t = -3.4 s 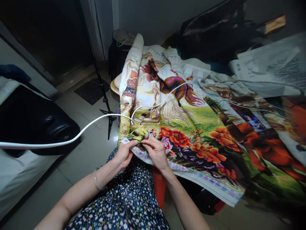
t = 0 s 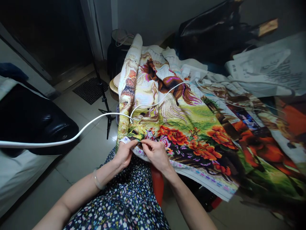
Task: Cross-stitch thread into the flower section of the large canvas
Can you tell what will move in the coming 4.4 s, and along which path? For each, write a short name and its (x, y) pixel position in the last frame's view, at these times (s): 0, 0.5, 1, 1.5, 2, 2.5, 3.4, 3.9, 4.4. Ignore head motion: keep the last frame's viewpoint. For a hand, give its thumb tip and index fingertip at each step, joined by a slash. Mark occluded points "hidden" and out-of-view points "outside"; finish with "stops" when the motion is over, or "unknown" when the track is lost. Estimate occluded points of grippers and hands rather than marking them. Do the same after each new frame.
needle with green thread: (140, 142) (140, 141) (137, 148) (137, 147) (142, 143) (142, 143) (140, 140) (163, 149) (194, 163)
left hand: (139, 140)/(137, 134) (139, 141)/(137, 138) (139, 139)/(136, 138) (140, 140)/(137, 139) (140, 141)/(138, 135) (140, 140)/(138, 134) (142, 143)/(141, 139) (141, 141)/(138, 131) (139, 142)/(137, 132)
right hand: (145, 143)/(138, 142) (143, 143)/(139, 144) (138, 146)/(139, 148) (139, 147)/(139, 148) (146, 145)/(141, 144) (146, 144)/(141, 144) (143, 142)/(139, 140) unknown

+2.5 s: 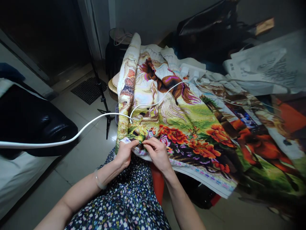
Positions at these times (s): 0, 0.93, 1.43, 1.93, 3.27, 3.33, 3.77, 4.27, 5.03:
needle with green thread: (142, 143) (140, 140) (163, 149) (194, 161) (141, 141) (141, 141) (141, 141) (140, 141) hidden

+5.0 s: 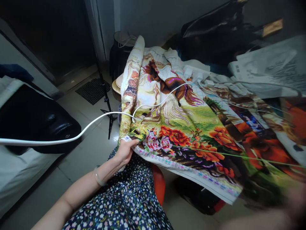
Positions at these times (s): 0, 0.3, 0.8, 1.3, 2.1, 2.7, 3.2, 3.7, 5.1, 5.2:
needle with green thread: hidden hidden (142, 141) (142, 141) (141, 141) (141, 141) (141, 137) (139, 138) (181, 149) (185, 151)
left hand: (140, 140)/(138, 131) (140, 140)/(138, 130) (141, 140)/(140, 133) (141, 140)/(139, 133) (140, 140)/(139, 136) (140, 140)/(139, 137) (142, 141)/(141, 137) (143, 146)/(142, 139) (139, 140)/(137, 131) (140, 140)/(138, 132)

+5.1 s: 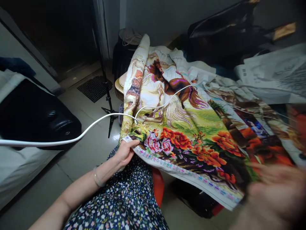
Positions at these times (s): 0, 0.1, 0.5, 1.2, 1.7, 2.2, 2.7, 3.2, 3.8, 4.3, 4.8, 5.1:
needle with green thread: (184, 153) (188, 154) (144, 141) (144, 141) (145, 140) (144, 140) (144, 140) (144, 140) (138, 137) (157, 144) (185, 155) (144, 143)
left hand: (140, 141)/(139, 132) (142, 141)/(140, 133) (142, 142)/(143, 137) (144, 143)/(143, 138) (142, 141)/(142, 137) (142, 141)/(142, 134) (142, 141)/(142, 134) (142, 141)/(143, 135) (145, 146)/(144, 137) (143, 144)/(141, 134) (144, 144)/(143, 135) (144, 145)/(143, 139)

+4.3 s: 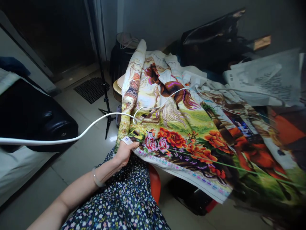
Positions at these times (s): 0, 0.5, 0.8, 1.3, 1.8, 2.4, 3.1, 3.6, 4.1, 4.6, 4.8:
needle with green thread: (154, 143) (180, 152) (142, 142) (142, 142) (141, 142) (141, 142) (137, 137) (160, 137) (193, 136) (143, 136) (141, 139)
left hand: (141, 143)/(139, 134) (142, 143)/(141, 135) (143, 143)/(141, 138) (143, 144)/(141, 137) (139, 141)/(139, 139) (140, 140)/(140, 139) (143, 146)/(141, 141) (142, 144)/(140, 135) (140, 140)/(139, 133) (140, 142)/(140, 136) (141, 144)/(141, 139)

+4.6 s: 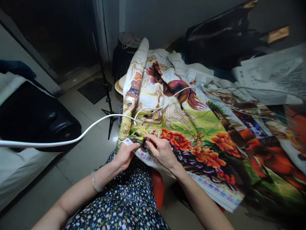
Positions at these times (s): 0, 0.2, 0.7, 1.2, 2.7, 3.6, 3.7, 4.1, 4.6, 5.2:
needle with green thread: (144, 138) (142, 141) (151, 137) (138, 141) (143, 144) (143, 142) (143, 142) (143, 142) (140, 139) (141, 139)
right hand: (147, 141)/(142, 138) (144, 143)/(140, 143) (152, 139)/(149, 141) (140, 141)/(140, 145) (147, 146)/(142, 146) (145, 142)/(143, 145) (145, 143)/(143, 146) (144, 144)/(144, 146) (142, 143)/(142, 146) (143, 138)/(140, 143)

